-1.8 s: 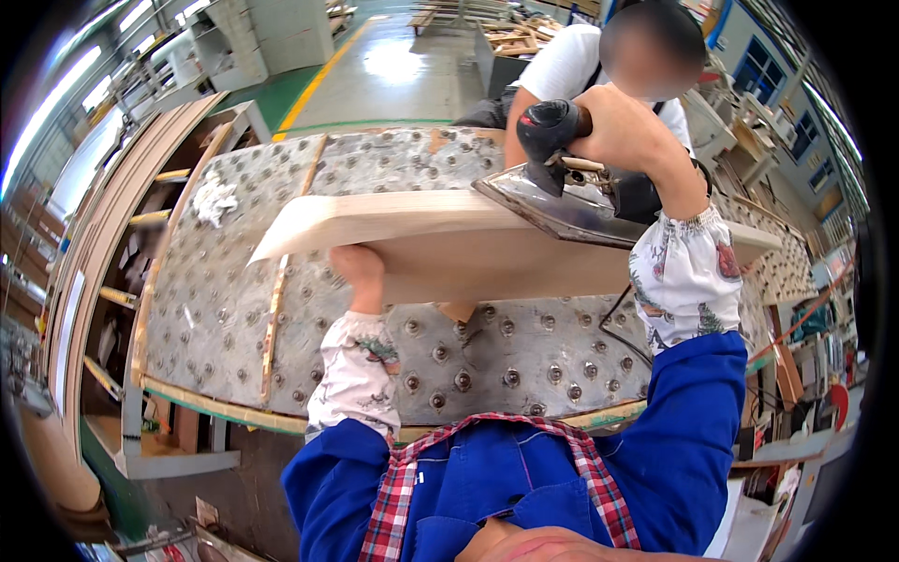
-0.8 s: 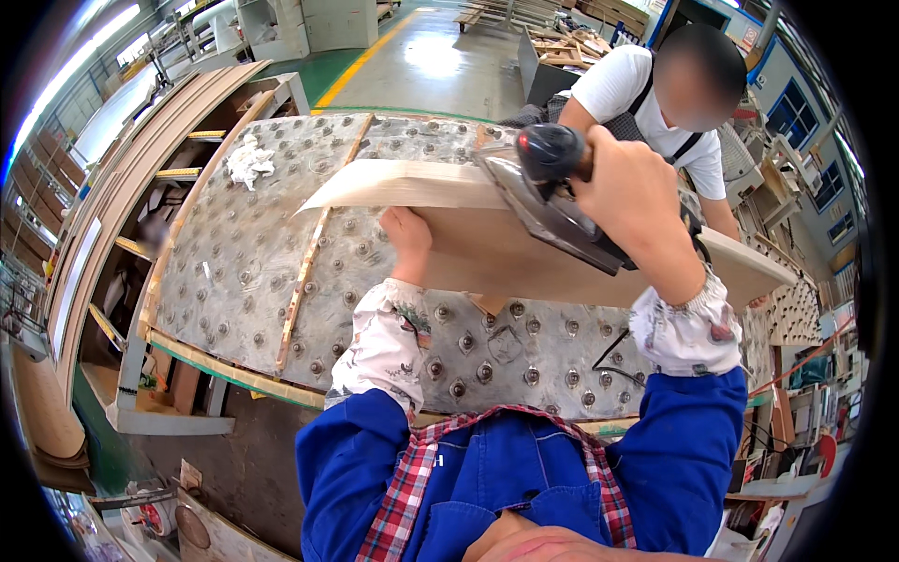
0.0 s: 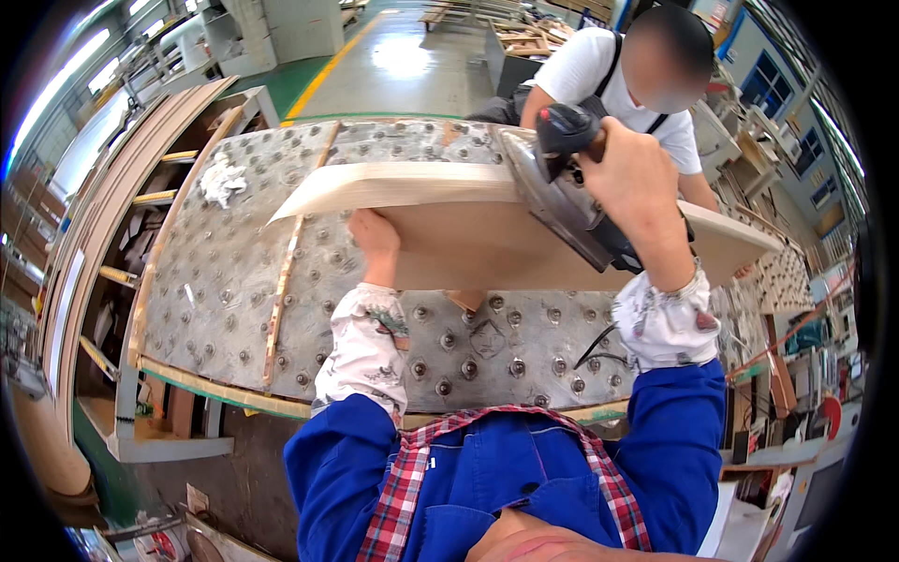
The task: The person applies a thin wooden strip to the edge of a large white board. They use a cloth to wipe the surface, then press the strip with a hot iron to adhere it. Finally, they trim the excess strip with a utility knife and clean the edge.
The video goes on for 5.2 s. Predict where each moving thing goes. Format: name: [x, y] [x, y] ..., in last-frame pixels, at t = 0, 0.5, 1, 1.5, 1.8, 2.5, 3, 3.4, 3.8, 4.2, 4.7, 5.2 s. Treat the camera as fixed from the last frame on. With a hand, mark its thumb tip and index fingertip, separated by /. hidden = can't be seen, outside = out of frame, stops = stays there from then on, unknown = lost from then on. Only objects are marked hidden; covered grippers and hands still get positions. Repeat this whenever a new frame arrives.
black and steel electric iron: [569, 194] [367, 178] [377, 147] [577, 158] [675, 195] [484, 170] [416, 159] [597, 178] [699, 212] [616, 180] [386, 158] [559, 161]
large white board with wood veneer edge: [520, 236] [488, 242] [489, 237] [523, 237] [534, 237] [506, 240] [500, 241] [521, 237] [536, 242] [526, 239] [491, 244] [520, 237]
left hand: [363, 202]/[371, 212] [373, 199]/[389, 207] [365, 205]/[383, 218] [354, 210]/[370, 219] [347, 210]/[365, 219] [365, 207]/[381, 217] [364, 209]/[378, 223] [355, 207]/[367, 218] [348, 208]/[361, 215] [362, 210]/[365, 211] [374, 212]/[383, 226] [364, 210]/[373, 220]
right hand: [588, 153]/[604, 141] [365, 131]/[367, 124] [366, 86]/[388, 87] [579, 107]/[589, 104] [686, 154]/[698, 155] [494, 115]/[488, 106] [417, 104]/[414, 95] [604, 133]/[612, 126] [710, 175]/[721, 179] [623, 138]/[628, 133] [384, 101]/[391, 94] [575, 112]/[576, 105]

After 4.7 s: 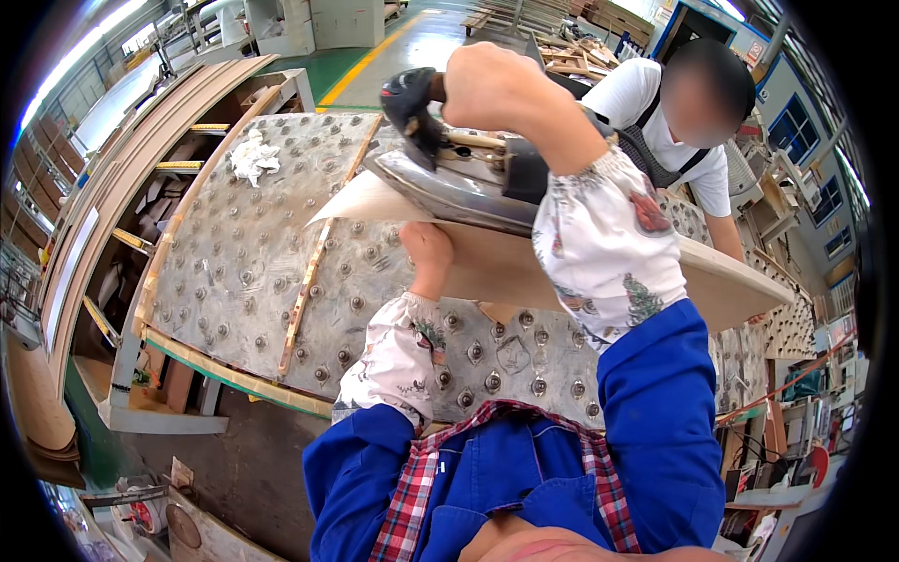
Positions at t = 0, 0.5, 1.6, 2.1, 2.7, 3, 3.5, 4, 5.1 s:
black and steel electric iron: [457, 166] [614, 194] [664, 255] [535, 214] [465, 196] [497, 193] [626, 230] [728, 270] [574, 178]
large white board with wood veneer edge: [534, 264] [566, 260] [570, 260] [560, 262] [564, 256] [611, 266] [607, 276] [597, 267] [541, 254]
left hand: [422, 215]/[428, 231] [410, 212]/[416, 223] [411, 208]/[413, 206] [423, 202]/[432, 220] [437, 203]/[443, 221] [424, 201]/[435, 218] [398, 199]/[414, 209] [388, 203]/[400, 212] [415, 226]/[425, 221]
right hand: [465, 108]/[470, 101] [637, 150]/[637, 142] [674, 237]/[682, 243] [545, 203]/[562, 196] [479, 204]/[499, 187] [444, 222]/[467, 199] [639, 226]/[648, 219] [748, 246]/[751, 260] [579, 149]/[585, 150]

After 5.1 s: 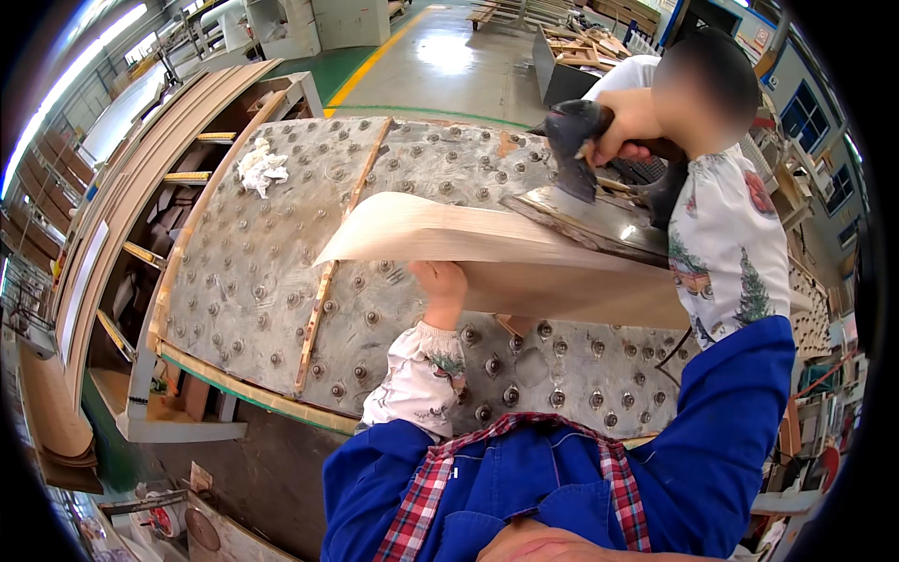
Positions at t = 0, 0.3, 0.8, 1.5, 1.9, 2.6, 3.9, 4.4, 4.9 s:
black and steel electric iron: [597, 194] [533, 184] [558, 186] [725, 246] [652, 212] [727, 240] [750, 255] [779, 278] [769, 274]
large white board with wood veneer edge: [562, 274] [556, 280] [569, 277] [657, 297] [657, 297] [642, 283] [664, 296] [700, 291] [692, 297]
left hand: [429, 242]/[440, 235] [431, 245]/[440, 237] [427, 234]/[443, 249] [438, 295]/[457, 320] outside [556, 207]/[536, 200] [569, 240]/[559, 208] [700, 261]/[693, 237] [708, 269]/[696, 250]
right hand: [603, 163]/[609, 162] [535, 145]/[547, 146] [557, 133]/[578, 134] [744, 220]/[753, 223] [670, 167]/[680, 180] [745, 213]/[753, 217] [771, 241]/[772, 234] [795, 255]/[798, 259] [786, 247]/[791, 255]

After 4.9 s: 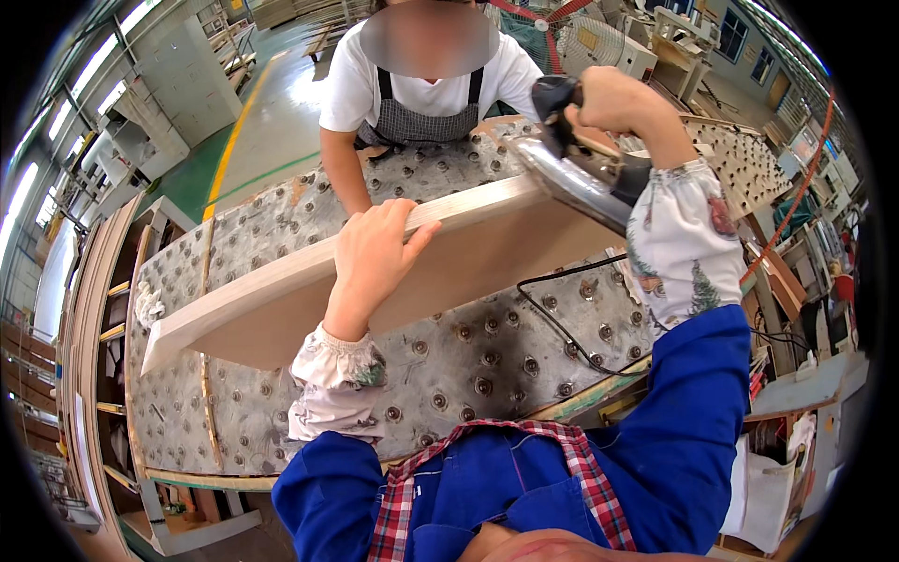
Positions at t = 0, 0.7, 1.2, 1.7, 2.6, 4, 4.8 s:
black and steel electric iron: [579, 162] [618, 145] [675, 139] [698, 140] [661, 140] [676, 147] [562, 155]
large white board with wood veneer edge: [435, 267] [499, 244] [550, 223] [576, 202] [559, 222] [540, 225] [456, 253]
left hand: [432, 226]/[408, 214] [418, 235]/[394, 215] [496, 195]/[475, 183] [520, 201]/[503, 174] [530, 200]/[509, 178] [530, 204]/[506, 181] [288, 323]/[281, 305]
right hand: [585, 112]/[604, 115] [632, 110]/[635, 116] [691, 113]/[691, 118] [712, 120]/[717, 126] [674, 108]/[681, 113] [684, 122]/[691, 119] [556, 122]/[545, 102]

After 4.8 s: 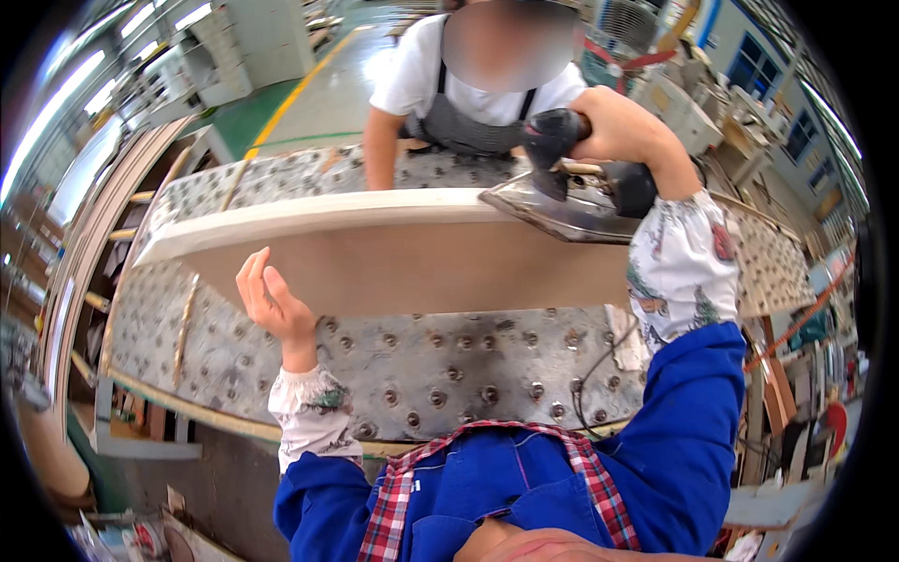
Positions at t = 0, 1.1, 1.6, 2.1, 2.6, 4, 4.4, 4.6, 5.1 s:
black and steel electric iron: [576, 190] [321, 187] [233, 194] [207, 197] [284, 189] [731, 227] [750, 274] [746, 297] [728, 300]
large white board with wood veneer edge: [442, 256] [344, 257] [348, 260] [352, 260] [365, 259] [496, 247] [496, 247] [516, 249] [523, 248]
left hand: [267, 269]/[267, 252] [188, 259]/[204, 249] [194, 255]/[224, 256] [201, 250]/[228, 253] [196, 256]/[219, 257] [169, 289]/[186, 282] [194, 270]/[174, 254] [256, 228]/[237, 197] [369, 216]/[359, 193]
right hand: [578, 154]/[574, 133] [300, 146]/[313, 129] [198, 163]/[209, 148] [169, 166]/[180, 158] [255, 145]/[265, 134] [754, 209]/[753, 215] [773, 260]/[775, 267] [758, 292]/[760, 304] [734, 309]/[736, 313]

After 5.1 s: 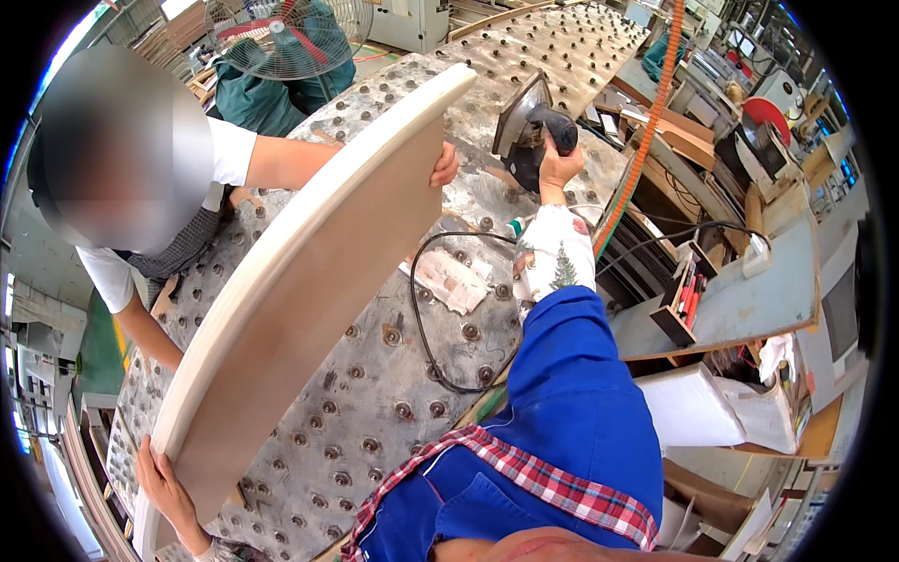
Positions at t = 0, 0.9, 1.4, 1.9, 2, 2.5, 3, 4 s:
black and steel electric iron: [531, 131] [513, 156] stops
large white board with wood veneer edge: [302, 281] [309, 300] [290, 349] [251, 392] [246, 400] [269, 451] [268, 449] [271, 459]
left hand: [157, 454]/[144, 438] [173, 458]/[154, 450] [220, 472]/[189, 473] [210, 513]/[185, 518] [207, 520]/[185, 526] [269, 541]/[251, 544] [288, 528]/[276, 528] outside
right hand: [549, 131]/[556, 132] [536, 162]/[564, 159] [300, 356]/[278, 318] [269, 443]/[241, 430] [255, 453]/[228, 443] [318, 478]/[302, 487] [342, 466]/[319, 469] [371, 501]/[343, 482]

